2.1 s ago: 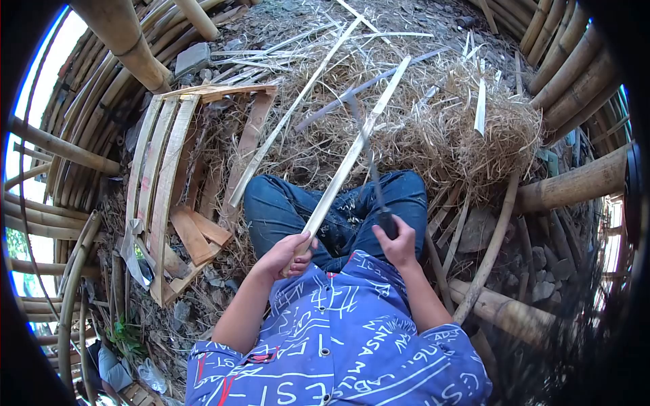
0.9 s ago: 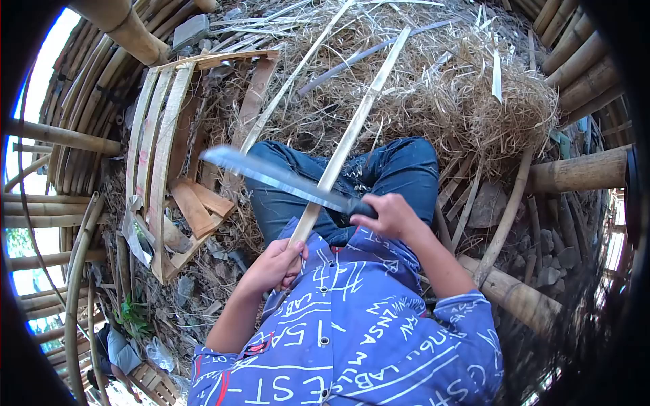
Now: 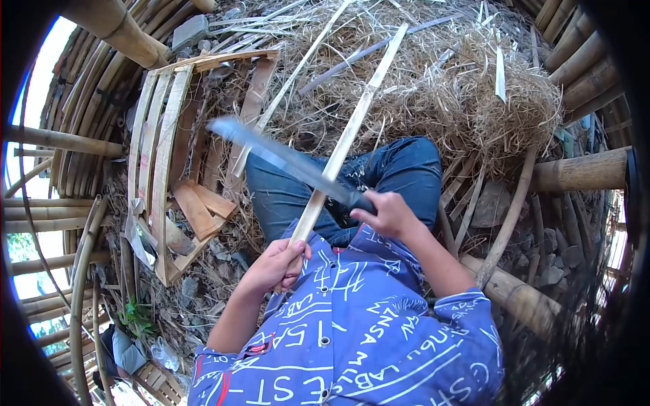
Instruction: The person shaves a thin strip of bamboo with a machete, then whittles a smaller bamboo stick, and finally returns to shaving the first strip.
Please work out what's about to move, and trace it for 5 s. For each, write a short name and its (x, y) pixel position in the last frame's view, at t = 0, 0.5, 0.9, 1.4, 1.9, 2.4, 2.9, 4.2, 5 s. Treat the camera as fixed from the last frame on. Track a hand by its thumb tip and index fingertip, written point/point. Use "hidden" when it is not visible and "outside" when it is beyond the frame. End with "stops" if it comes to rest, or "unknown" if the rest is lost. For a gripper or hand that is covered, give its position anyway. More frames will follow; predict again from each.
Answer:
pale flat bamboo strip: (346, 140) (346, 141) (346, 143) (341, 146) (338, 146) (341, 146) (338, 145) (331, 149) (337, 137)
machete with dark handle: (296, 165) (312, 143) (333, 112) (331, 110) (334, 108) (338, 106) (344, 102) (390, 85) (279, 177)
left hand: (300, 238)/(307, 255) (301, 242)/(306, 259) (300, 245)/(307, 262) (297, 249)/(307, 263) (292, 251)/(300, 265) (294, 252)/(298, 268) (293, 253)/(294, 271) (274, 267)/(275, 282) (286, 249)/(283, 252)
right hand: (351, 211)/(367, 204) (361, 192)/(373, 189) (371, 156)/(384, 160) (367, 159)/(378, 159) (370, 152)/(382, 155) (375, 150)/(389, 152) (378, 147)/(390, 147) (394, 119)/(406, 126) (324, 217)/(346, 209)

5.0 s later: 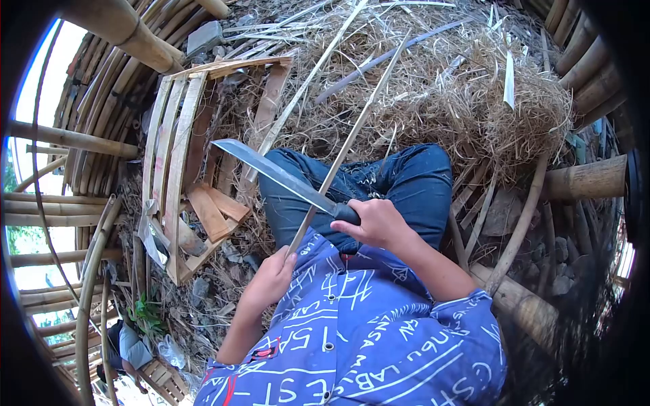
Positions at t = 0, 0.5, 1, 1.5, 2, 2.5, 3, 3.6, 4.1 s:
pale flat bamboo strip: (347, 144) (340, 151) (338, 156) (333, 154) (337, 157) (341, 152) (340, 156) (345, 160) (347, 159)
machete with dark handle: (289, 183) (292, 176) (298, 174) (360, 121) (280, 208) (292, 200) (351, 134) (293, 192) (284, 212)
left hand: (294, 253)/(292, 256) (294, 253)/(295, 258) (293, 252)/(292, 256) (279, 258)/(282, 265) (287, 261)/(287, 272) (287, 258)/(288, 263) (288, 259)/(285, 267) (298, 253)/(300, 267) (304, 255)/(303, 266)
right hand: (333, 223)/(355, 216) (348, 197)/(372, 189) (358, 192)/(380, 181) (397, 155)/(417, 156) (335, 218)/(360, 204) (346, 214)/(375, 200) (384, 169)/(407, 168) (336, 233)/(360, 228) (339, 233)/(363, 221)

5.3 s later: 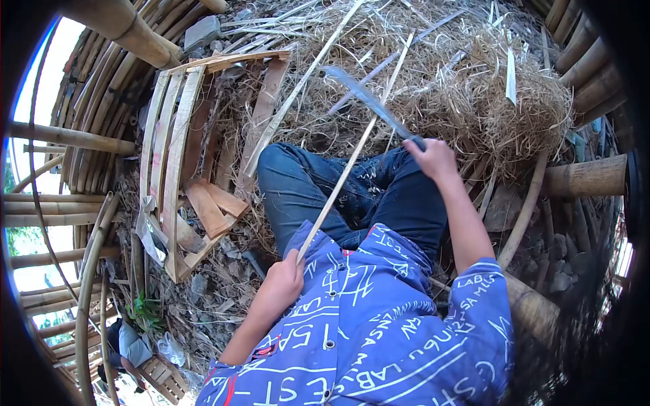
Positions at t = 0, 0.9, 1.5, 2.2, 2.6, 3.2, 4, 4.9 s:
pale flat bamboo strip: (354, 154) (353, 151) (350, 151) (352, 148) (345, 143) (339, 149) stops
machete with dark handle: (377, 108) (306, 180) (368, 118) (355, 119) (289, 193) (298, 189) (325, 142) (336, 145)
left hand: (302, 257)/(298, 258) (301, 251)/(296, 253) (301, 253)/(297, 256) (303, 255)/(302, 262) (286, 262)/(284, 276) (282, 267)/(279, 281) (285, 269)/(279, 281) (287, 254)/(292, 269)
right hand: (405, 140)/(421, 150) (361, 202)/(387, 195) (401, 156)/(420, 163) (388, 153)/(408, 160) (343, 208)/(368, 198) (351, 207)/(379, 196) (366, 175)/(392, 173) (370, 179)/(393, 179)

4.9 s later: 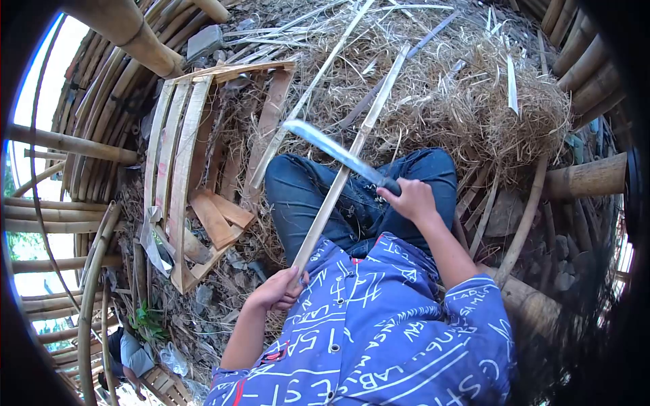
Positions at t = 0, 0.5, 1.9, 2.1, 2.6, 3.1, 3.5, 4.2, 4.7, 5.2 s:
pale flat bamboo strip: (349, 163) (357, 155) (333, 189) (334, 182) (335, 184) (328, 190) (331, 184) (327, 201) (283, 211) (277, 225)
machete with dark handle: (344, 156) (321, 191) (342, 157) (333, 165) (339, 151) (321, 175) (326, 182) (377, 141) (379, 137) (255, 207)
left hand: (299, 264)/(303, 279) (317, 248)/(304, 253) (301, 273)/(286, 279) (299, 272)/(285, 278) (299, 281)/(284, 285) (291, 282)/(277, 287) (296, 277)/(280, 282) (277, 310)/(282, 290) (237, 295)/(246, 295) (248, 292)/(246, 288)
right hand: (378, 189)/(400, 189) (358, 221)/(382, 218) (384, 176)/(404, 171) (371, 194)/(395, 191) (377, 179)/(401, 179) (365, 200)/(391, 193) (372, 207)/(397, 197) (403, 181)/(420, 189) (403, 184)/(417, 190) (328, 267)/(343, 251)

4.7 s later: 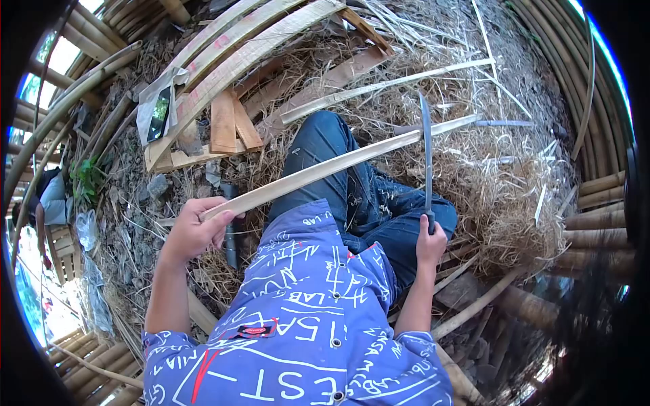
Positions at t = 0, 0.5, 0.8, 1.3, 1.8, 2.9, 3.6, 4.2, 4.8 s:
pale flat bamboo strip: (340, 162) (363, 174) (365, 184) (365, 186) (401, 179) (393, 172) (406, 171) stops
machete with dark handle: (429, 163) (318, 140) (276, 140) (394, 131) (405, 143) (400, 139) (343, 141) (373, 131) (436, 137)
left hand: (233, 212)/(239, 217) (276, 219)/(274, 213) (287, 233)/(287, 226) (289, 237)/(288, 231) (313, 236)/(313, 224) (300, 224)/(300, 225) (311, 223)/(305, 219) (308, 218)/(307, 223) (312, 215)/(310, 218)
right hand: (422, 212)/(425, 224) (350, 239)/(367, 233) (333, 255)/(356, 240) (401, 224)/(410, 232) (398, 233)/(402, 239) (411, 220)/(420, 231) (379, 241)/(393, 239) (398, 216)/(409, 227) (431, 196)/(428, 212)

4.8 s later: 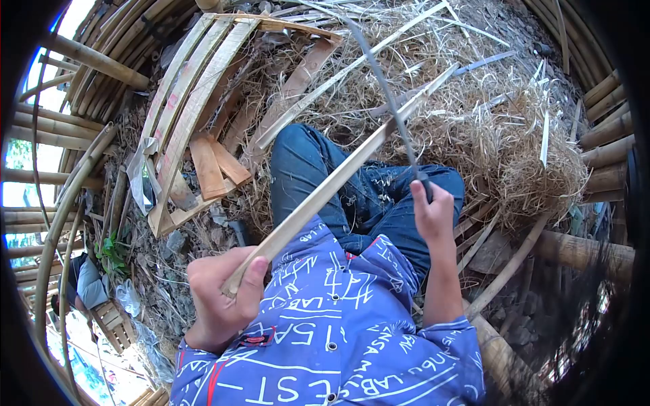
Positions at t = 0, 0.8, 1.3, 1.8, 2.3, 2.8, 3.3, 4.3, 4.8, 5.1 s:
pale flat bamboo strip: (342, 174) (336, 172) (333, 167) (337, 165) (344, 168) (346, 172) (357, 163) (369, 175) (377, 171) (367, 161)
machete with dark handle: (395, 112) (267, 180) (306, 152) (413, 114) (258, 179) (279, 169) (398, 108) (317, 145) (441, 114) (363, 120)
left hand: (258, 254)/(263, 254) (259, 251)/(263, 252) (253, 245)/(259, 247) (253, 243)/(255, 242) (259, 249)/(264, 249) (265, 253)/(270, 256) (270, 250)/(272, 249) (284, 265)/(283, 250) (285, 267)/(287, 251) (274, 247)/(272, 234)
right hand: (409, 179)/(416, 194) (342, 243)/(378, 236) (364, 216)/(393, 218) (421, 175)/(427, 195) (331, 246)/(366, 238) (346, 231)/(378, 225) (410, 167)/(413, 187) (377, 222)/(401, 224) (446, 163)/(446, 187) (390, 209)/(397, 218)

